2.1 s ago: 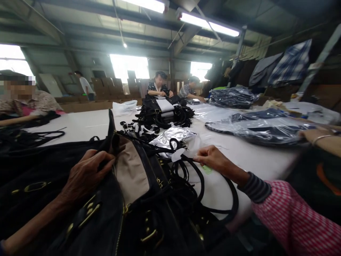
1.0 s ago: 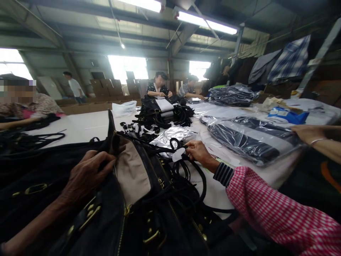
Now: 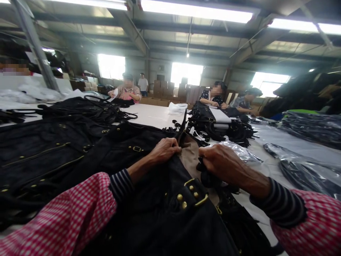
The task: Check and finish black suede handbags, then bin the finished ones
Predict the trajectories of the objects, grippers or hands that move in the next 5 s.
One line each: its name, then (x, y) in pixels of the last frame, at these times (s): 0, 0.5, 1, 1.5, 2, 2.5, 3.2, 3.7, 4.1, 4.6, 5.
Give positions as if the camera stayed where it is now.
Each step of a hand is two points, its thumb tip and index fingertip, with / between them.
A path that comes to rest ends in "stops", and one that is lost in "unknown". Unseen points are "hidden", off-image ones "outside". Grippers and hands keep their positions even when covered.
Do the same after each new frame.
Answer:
black bag charm with white tag: (204, 171) (201, 170) (199, 171) (203, 171) (213, 173) (214, 176) (205, 174) (201, 167) (202, 168) stops
left hand: (181, 149)/(177, 152) (183, 149)/(178, 152) (179, 153)/(183, 155) (180, 149)/(180, 152) (185, 148)/(184, 150) (187, 154)/(187, 154) (188, 151)/(187, 154) (185, 151)/(186, 149) (187, 151)/(187, 152) stops
right hand: (207, 158)/(206, 163) (204, 158)/(202, 161) (201, 158)/(198, 161) (203, 156)/(195, 152) (208, 162)/(205, 166) (213, 170)/(206, 166) (198, 167)/(199, 169) (188, 147)/(191, 150) (191, 146)/(192, 150) (189, 146)/(190, 150) (187, 146)/(189, 151)

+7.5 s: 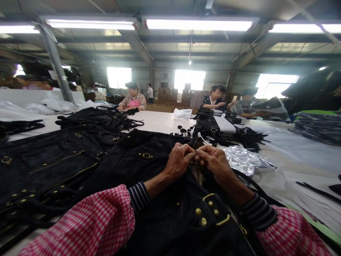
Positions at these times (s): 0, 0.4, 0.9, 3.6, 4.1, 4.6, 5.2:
black suede handbag with gold hardware: (168, 199) (164, 197) (162, 198) (179, 179) (178, 182) (171, 191) (168, 205)
right hand: (195, 150)/(198, 155) (197, 151)/(198, 155) (197, 151)/(199, 155) (202, 140)/(202, 141) (212, 143)/(216, 147) unknown

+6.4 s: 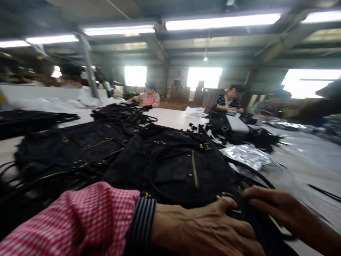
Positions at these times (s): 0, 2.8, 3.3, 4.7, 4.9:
black suede handbag with gold hardware: (80, 146) (41, 102) (158, 183) (177, 172) (179, 172)

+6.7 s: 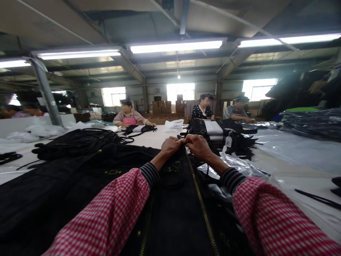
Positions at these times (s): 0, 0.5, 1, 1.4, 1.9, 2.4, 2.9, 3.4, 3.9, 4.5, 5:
black suede handbag with gold hardware: (160, 206) (159, 220) (152, 245) outside outside outside outside (143, 224) (149, 199) (155, 217) (153, 220)
left hand: (186, 139)/(179, 147) (180, 141)/(176, 145) (176, 133)/(177, 136) (191, 213)/(204, 218) (211, 229)/(197, 220) (166, 206)/(155, 209) (165, 199)/(164, 169) (167, 185)/(166, 184) (164, 174)/(164, 178) (169, 178)/(168, 179) (169, 179)/(168, 179)
right hand: (188, 143)/(186, 144) (192, 171)/(196, 172) unknown

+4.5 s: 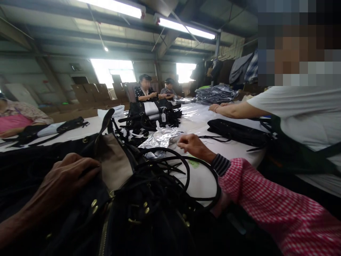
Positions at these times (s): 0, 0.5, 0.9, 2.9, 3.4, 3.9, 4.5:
black suede handbag with gold hardware: (85, 210) (83, 213) (87, 216) hidden hidden hidden (64, 235)
small green sticker: hidden hidden hidden (204, 157) (204, 157) (199, 147) (96, 158)
right hand: (178, 146)/(178, 149) (188, 150)/(190, 153) (198, 159)/(201, 162) (207, 158)/(208, 158) (205, 160)/(210, 159) (196, 147)/(205, 152) (99, 155)/(102, 159)

